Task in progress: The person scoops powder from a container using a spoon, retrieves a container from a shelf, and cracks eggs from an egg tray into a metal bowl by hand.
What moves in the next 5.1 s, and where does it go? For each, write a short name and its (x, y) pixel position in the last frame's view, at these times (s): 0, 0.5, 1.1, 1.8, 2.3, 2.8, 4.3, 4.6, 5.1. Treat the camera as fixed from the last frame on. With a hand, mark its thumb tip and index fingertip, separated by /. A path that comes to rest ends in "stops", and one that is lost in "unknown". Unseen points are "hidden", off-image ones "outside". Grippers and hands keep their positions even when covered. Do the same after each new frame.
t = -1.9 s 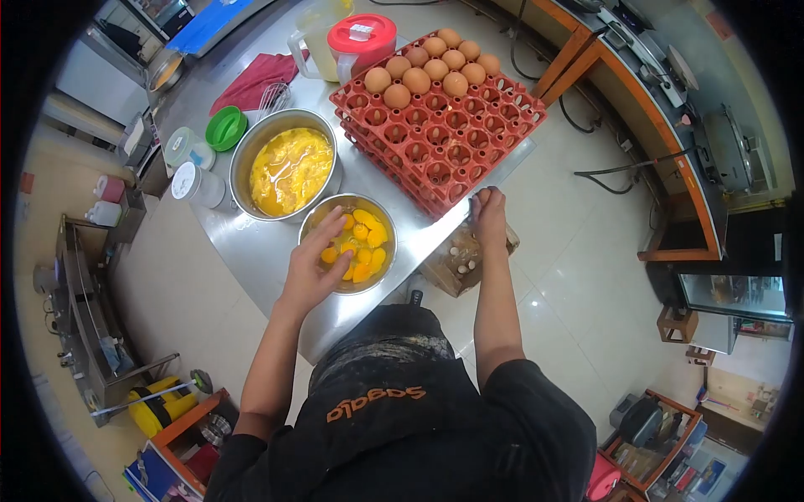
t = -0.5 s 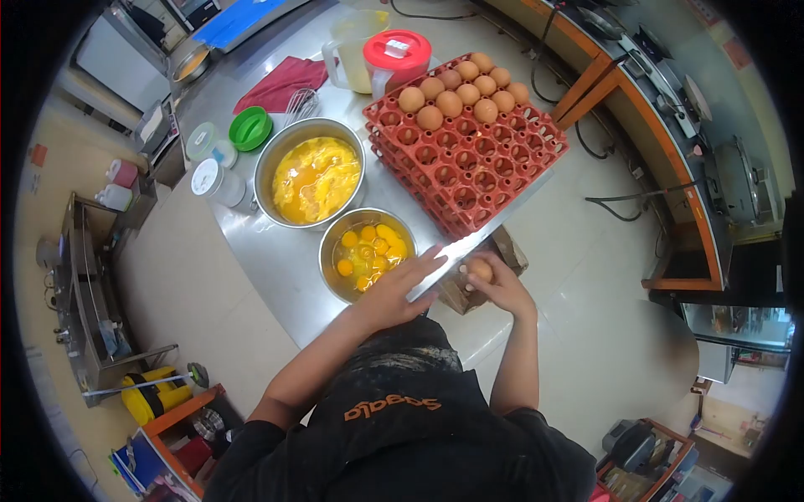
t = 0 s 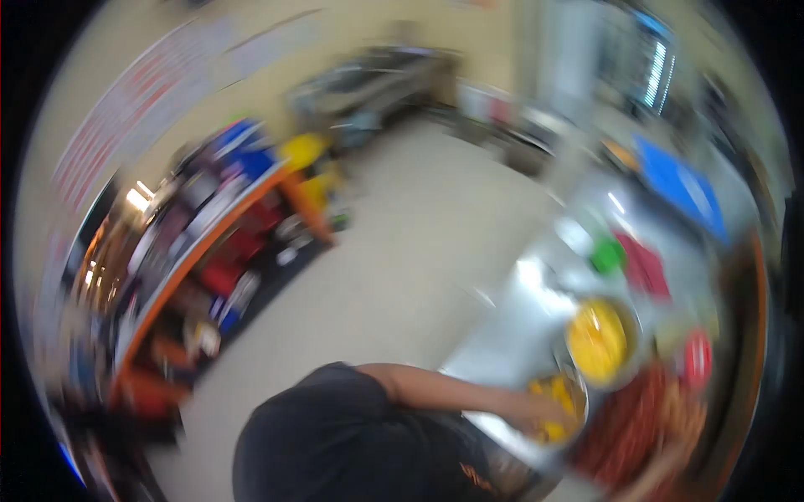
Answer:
brown egg: hidden hidden (582, 489) (553, 424) (560, 408) (533, 498) hidden hidden hidden
brown egg: (679, 444) (679, 444) (679, 444) (679, 444) (679, 444) (679, 444) (554, 474) (565, 431) (557, 400)

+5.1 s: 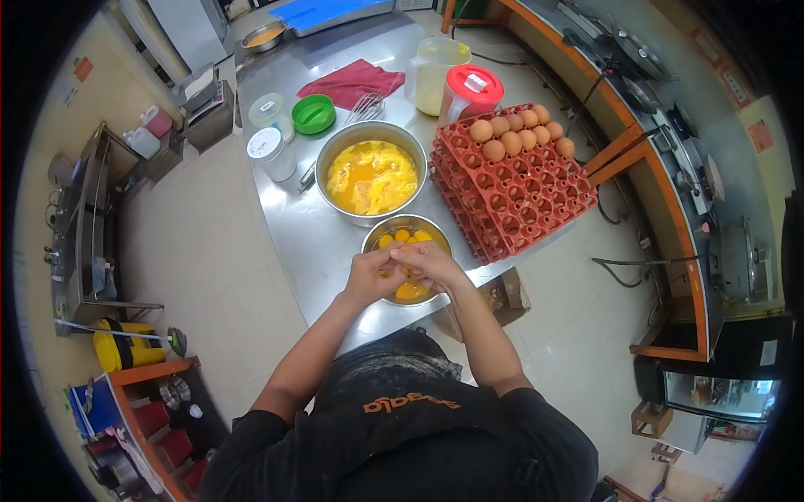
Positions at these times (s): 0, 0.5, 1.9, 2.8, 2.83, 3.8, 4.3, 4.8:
brown egg: (565, 147) (565, 147) (605, 171) (519, 280) (514, 285) (401, 260) (399, 259) (451, 263)
left hand: (400, 269)/(402, 245) (384, 267)/(392, 246) (357, 269)/(357, 245) (410, 275)/(418, 252) (415, 280)/(424, 255) (388, 275)/(393, 247) (385, 274)/(391, 251) (435, 284)/(442, 255)
right hand: (394, 250)/(400, 264) (396, 267)/(412, 256) (600, 172)/(607, 168) (509, 278)/(522, 269) (503, 283)/(515, 273) (390, 266)/(392, 271) (390, 270)/(394, 270) (436, 279)/(440, 253)

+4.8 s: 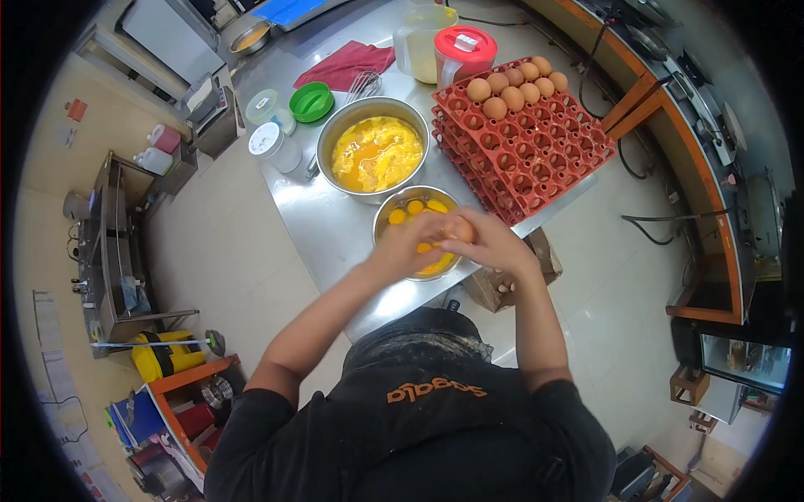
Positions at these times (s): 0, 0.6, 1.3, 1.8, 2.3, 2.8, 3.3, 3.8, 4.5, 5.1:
brown egg: (495, 108) (495, 108) (589, 220) (540, 233) (437, 235) (403, 236) (417, 221) (536, 268) hidden hidden
brown egg: (511, 98) (511, 98) (511, 98) (511, 98) (511, 98) (511, 98) (511, 98) (511, 98) (532, 92) (543, 227)
left hand: (446, 255)/(450, 224) (489, 276)/(504, 260) (400, 256)/(406, 246) (417, 253)/(423, 240) (425, 259)/(430, 234) (403, 248)/(403, 224) (387, 246)/(399, 215) (475, 297)/(490, 251) (413, 262)/(415, 230) (410, 250)/(412, 220)
right hand: (445, 249)/(449, 222) (560, 148)/(576, 138) (594, 209)/(587, 206) (529, 231)/(544, 223) (419, 232)/(417, 238) (394, 218)/(391, 236) (400, 239)/(414, 210) (534, 262)/(536, 260) (530, 91)/(541, 81) (535, 224)/(552, 217)

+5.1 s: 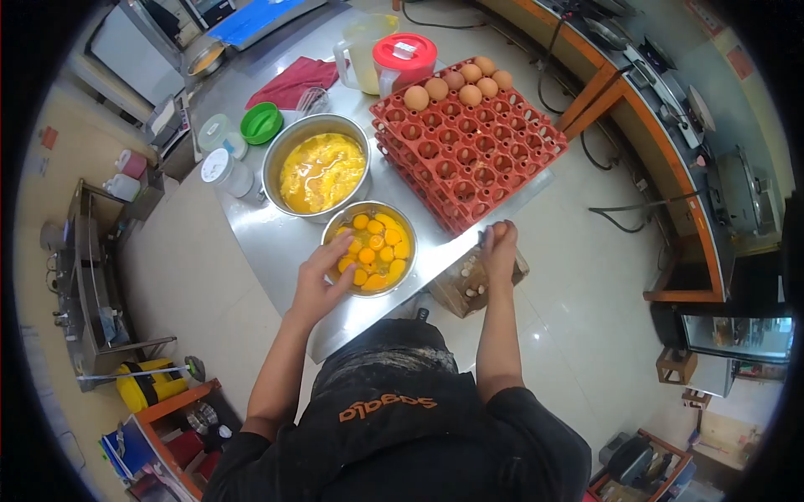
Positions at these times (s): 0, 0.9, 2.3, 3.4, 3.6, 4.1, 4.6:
brown egg: (498, 231) (358, 251) hidden hidden hidden hidden hidden
brown egg: (470, 95) (470, 95) (470, 95) (509, 221) (503, 223) (399, 262) (367, 248)
left hand: (352, 269)/(351, 239) (358, 267)/(358, 239) (436, 276)/(441, 240) (349, 247)/(345, 216) (362, 246)/(358, 214) (389, 284)/(394, 255) (341, 262)/(346, 239)
right hand: (488, 228)/(505, 220) (345, 248)/(355, 257) (528, 233)/(547, 227) (507, 218)/(522, 212) (500, 219)/(514, 213) (390, 256)/(389, 255) (356, 270)/(373, 249)

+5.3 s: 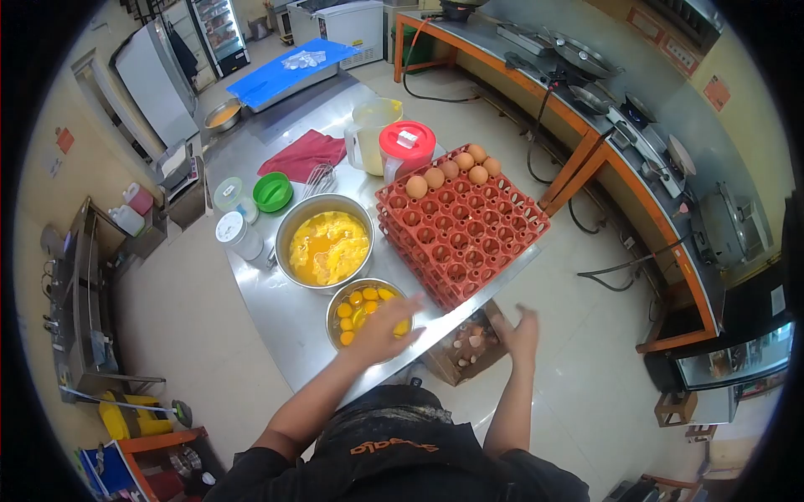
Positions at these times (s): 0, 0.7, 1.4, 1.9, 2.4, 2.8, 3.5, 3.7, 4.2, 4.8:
brown egg: (477, 174) (529, 195) (455, 330) (373, 325) (369, 314) (478, 329) hidden hidden hidden hidden
brown egg: (416, 186) (395, 175) (373, 326) hidden hidden hidden (495, 311) (490, 307) (403, 324) (362, 314)
left hand: (421, 329)/(423, 303) (409, 182)/(399, 171) (395, 330)/(392, 307) (365, 347)/(369, 321) (354, 327)/(364, 311) (464, 342)/(474, 319) (491, 321)/(486, 310) (464, 338)/(467, 316) (390, 341)/(398, 316) (345, 332)/(351, 300)
right hand: (494, 317)/(516, 303) (534, 195)/(533, 192) (446, 323)/(454, 317) (359, 335)/(358, 332) (366, 337)/(377, 314) (458, 344)/(472, 314) (485, 314)/(504, 305) (481, 309)/(496, 300) (388, 329)/(387, 329) (360, 332)/(363, 308)

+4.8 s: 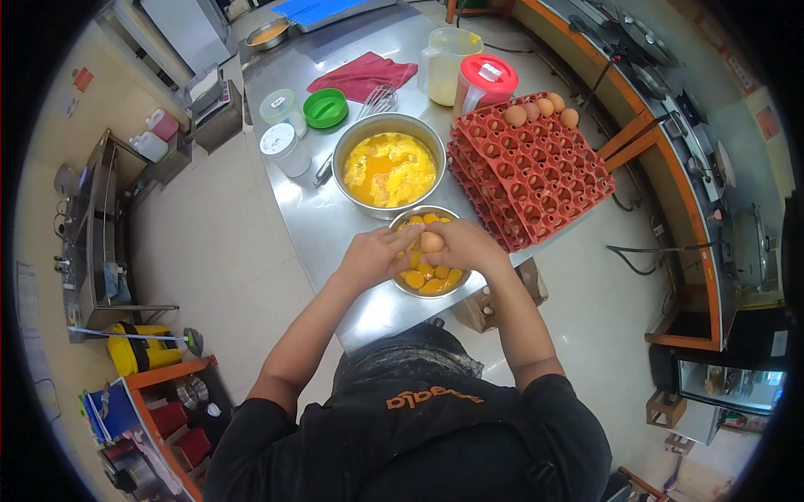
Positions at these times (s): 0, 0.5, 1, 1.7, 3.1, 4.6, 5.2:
brown egg: (431, 242) (544, 287) hidden hidden hidden hidden hidden
brown egg: (515, 115) (515, 115) (513, 117) (511, 119) (423, 276) hidden hidden
darker brown egg: (530, 110) (530, 110) (533, 112) (511, 92) (446, 254) hidden hidden
brown egg: (555, 102) (555, 102) (555, 102) (583, 98) (526, 272) (426, 250) (514, 284)
brown egg: (569, 118) (569, 118) (569, 116) (573, 116) (520, 302) (441, 251) (519, 314)
left hand: (409, 261)/(424, 226) (561, 231)/(571, 197) (546, 125)/(532, 101) (518, 85)/(513, 86) (438, 250)/(448, 244) (417, 262)/(421, 239) (499, 297)/(510, 262)
right hand: (427, 262)/(430, 236) (543, 289)/(542, 279) (576, 117)/(586, 104) (585, 103)/(588, 89) (546, 263)/(519, 259) (428, 255)/(431, 248) (520, 290)/(503, 269)

